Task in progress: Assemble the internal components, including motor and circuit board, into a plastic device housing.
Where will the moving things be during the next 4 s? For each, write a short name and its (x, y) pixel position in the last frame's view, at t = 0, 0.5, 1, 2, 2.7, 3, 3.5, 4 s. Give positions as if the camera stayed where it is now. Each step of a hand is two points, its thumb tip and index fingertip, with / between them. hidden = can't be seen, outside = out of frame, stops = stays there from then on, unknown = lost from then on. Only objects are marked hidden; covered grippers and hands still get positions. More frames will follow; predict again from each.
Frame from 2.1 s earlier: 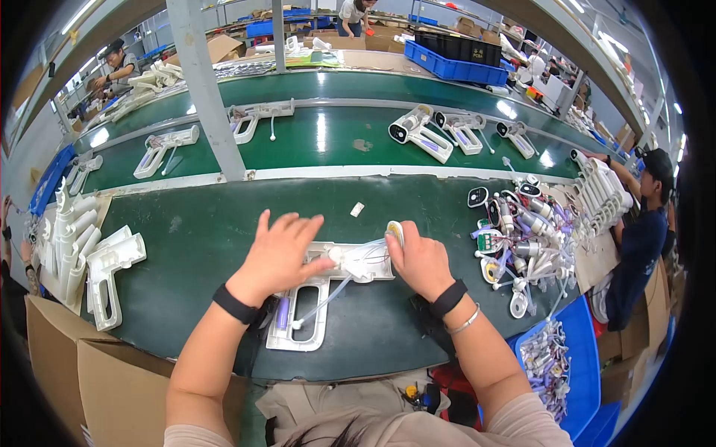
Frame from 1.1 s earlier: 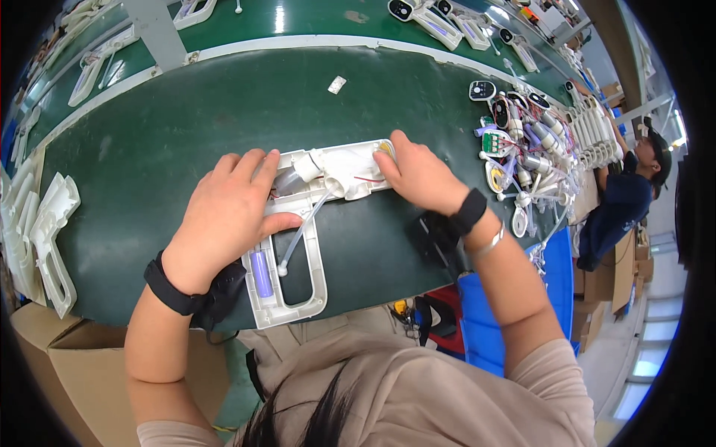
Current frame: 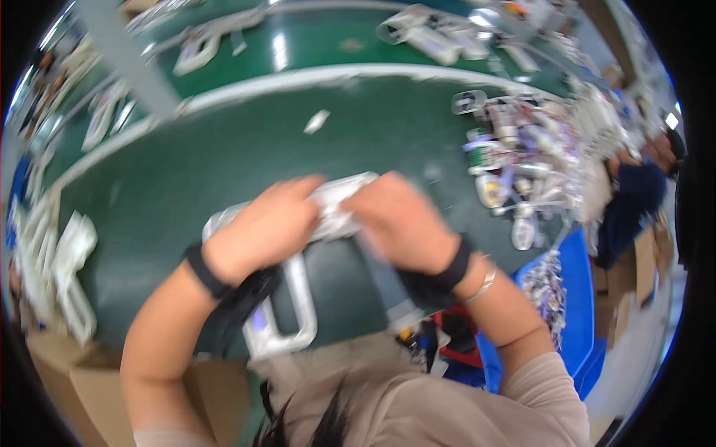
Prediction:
white gun-shaped housing half: (285, 235) (272, 237) (273, 236) (271, 250) (279, 260) (291, 249) (294, 237) (300, 234)
wired motor and circuit board assembly: (324, 207) (287, 210) (290, 209) (252, 231) (256, 251) (286, 230) (297, 216) (304, 207)
left hand: (313, 222)/(309, 214) (297, 221)/(292, 218) (298, 221)/(294, 218) (241, 253)/(239, 238) (252, 253)/(243, 237) (262, 256)/(253, 248) (267, 254)/(258, 247) (261, 235)/(256, 200)
right hand: (358, 223)/(344, 211) (333, 238)/(326, 225) (334, 246)/(326, 232) (287, 234)/(277, 223) (288, 243)/(275, 209) (300, 229)/(288, 198) (305, 231)/(290, 207) (318, 240)/(317, 231)

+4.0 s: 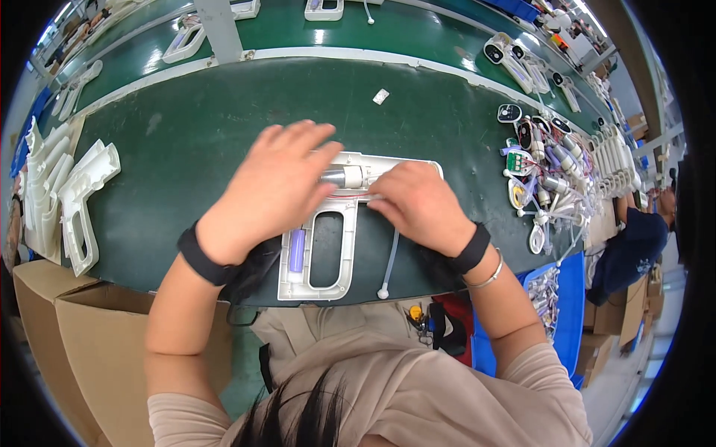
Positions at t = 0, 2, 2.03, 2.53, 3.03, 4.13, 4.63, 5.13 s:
white gun-shaped housing half: (339, 199) (471, 37) stops
wired motor and circuit board assembly: (342, 177) (473, 33) stops
white gun-shaped housing half: (82, 192) (82, 192) (82, 192) (87, 200) (355, 167) (405, 143) stops
wired motor and circuit board assembly: (537, 143) (537, 143) (537, 143) (537, 143) (537, 143) (547, 137) (602, 160) (495, 192)
wired motor and circuit board assembly: hidden hidden hidden hidden (561, 182) (561, 182) (585, 182) (525, 198)
left hand: (325, 181)/(330, 146) (326, 99)/(325, 63) (291, 116)/(291, 76) (111, 233)/(100, 232) (335, 210)/(307, 198) (520, 105)/(525, 89) (529, 134)/(564, 120) (437, 186)/(440, 170)
right hand: (378, 199)/(379, 190) (414, 160)/(416, 137) (419, 161)/(421, 138) (404, 157)/(404, 136) (452, 215)/(455, 199) (532, 164)/(534, 158) (567, 186)/(568, 180) (530, 202)/(534, 192)

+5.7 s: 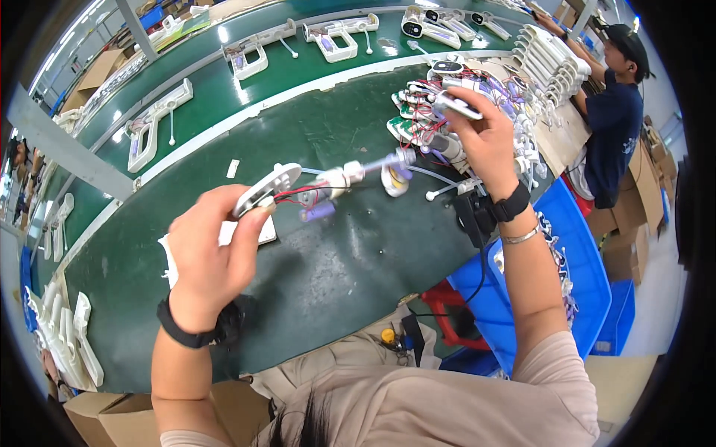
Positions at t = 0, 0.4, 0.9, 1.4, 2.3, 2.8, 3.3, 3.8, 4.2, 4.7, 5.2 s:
wired motor and circuit board assembly: (330, 183) (304, 199) (326, 217) (320, 182) (313, 188) (326, 192) (340, 209) (232, 255) (179, 364) (136, 391) (132, 391)
wired motor and circuit board assembly: (447, 143) (439, 143) (440, 192) (440, 190) (433, 183) (433, 186) (436, 183) (445, 177) stops
left hand: (263, 208)/(251, 200) (276, 221)/(266, 213) (269, 244)/(259, 238) (248, 201)/(243, 197) (239, 167)/(236, 164) (281, 213)/(270, 201) (302, 217)/(291, 204) (157, 144)/(165, 140) (58, 214)/(80, 198) unknown
right hand: (448, 116)/(448, 92) (450, 131)/(451, 107) (428, 181)/(417, 163) (393, 141)/(390, 131) (397, 151)/(395, 146) (397, 136)/(398, 135) (414, 111)/(414, 106) (253, 256)/(243, 214) (237, 329)/(203, 287) (204, 321)/(181, 287) (168, 266)/(158, 251)

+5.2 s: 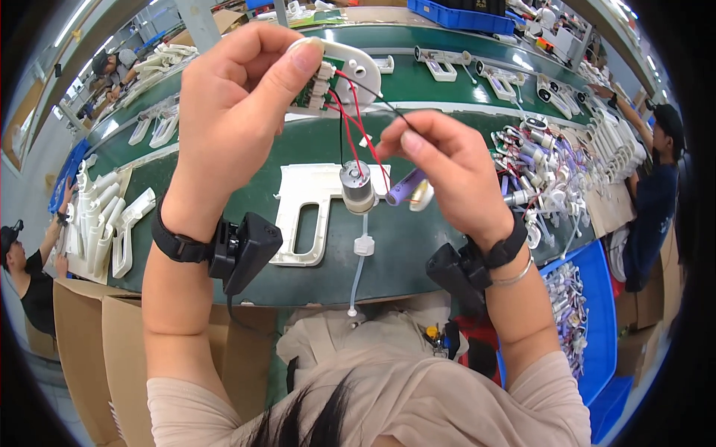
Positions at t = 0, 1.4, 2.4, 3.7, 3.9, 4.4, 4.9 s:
wired motor and circuit board assembly: (358, 186) (414, 175) (358, 209) (325, 189) (319, 188) (321, 186) (328, 185)
left hand: (316, 46)/(315, 54) (446, 92)/(428, 95) (250, 201)/(251, 196) (274, 197)/(274, 169) (267, 198)/(270, 171) (268, 237)/(269, 216) (268, 216)/(266, 204)
right hand: (403, 140)/(380, 136) (387, 185)/(414, 174) (348, 224)/(346, 190) (324, 195)/(331, 184) (324, 195)/(331, 181) stops

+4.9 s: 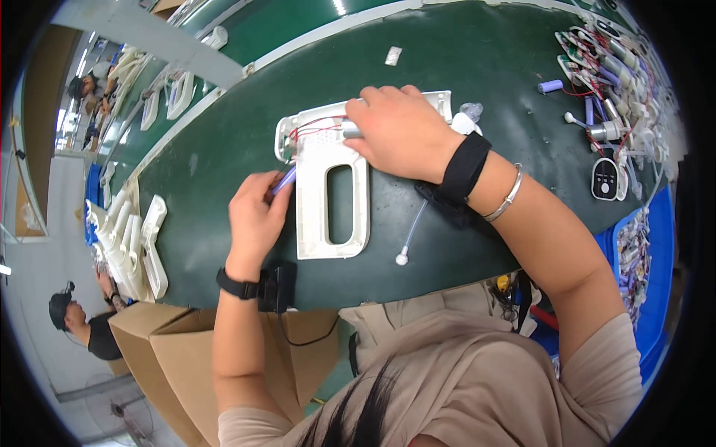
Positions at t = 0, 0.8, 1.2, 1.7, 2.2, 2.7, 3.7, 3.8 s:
white gun-shaped housing half: (336, 151) (342, 184) (347, 189) (349, 186) (338, 150) (366, 139) (344, 145) (342, 146)
wired motor and circuit board assembly: (354, 130) (332, 145) (334, 150) (334, 151) (341, 132) (394, 126) (369, 124) (369, 124)
left hand: (286, 192)/(279, 176) (308, 213)/(295, 175) (322, 213)/(317, 195) (324, 215)/(319, 185) (319, 208)/(319, 184) (423, 152)/(419, 127) (411, 130)/(407, 125) (411, 132)/(408, 126)
right hand: (352, 143)/(356, 118) (325, 159)/(328, 160) (336, 166)/(339, 165) (334, 169)/(339, 167) (343, 130)/(321, 119) (450, 145)/(436, 100) (451, 92)/(459, 69) (443, 102)/(453, 78)

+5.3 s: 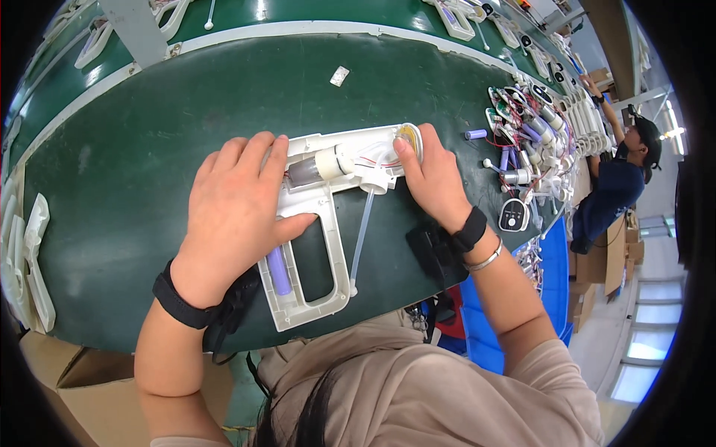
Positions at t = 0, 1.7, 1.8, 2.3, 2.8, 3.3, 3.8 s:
white gun-shaped housing half: (308, 196) (303, 209) (307, 211) (314, 207) (306, 206) (300, 211) (304, 187)
left hand: (290, 214)/(282, 144) (344, 205)/(345, 175) (345, 209)/(347, 178) (293, 201)/(296, 138) (278, 193)/(269, 184) (274, 200)/(266, 183) (298, 290)/(254, 231)
right hand: (395, 141)/(416, 147) (394, 196)/(383, 169) (396, 203)/(385, 173) (402, 201)/(391, 171) (348, 171)/(340, 138) (333, 190)/(324, 161) (354, 210)/(346, 190)

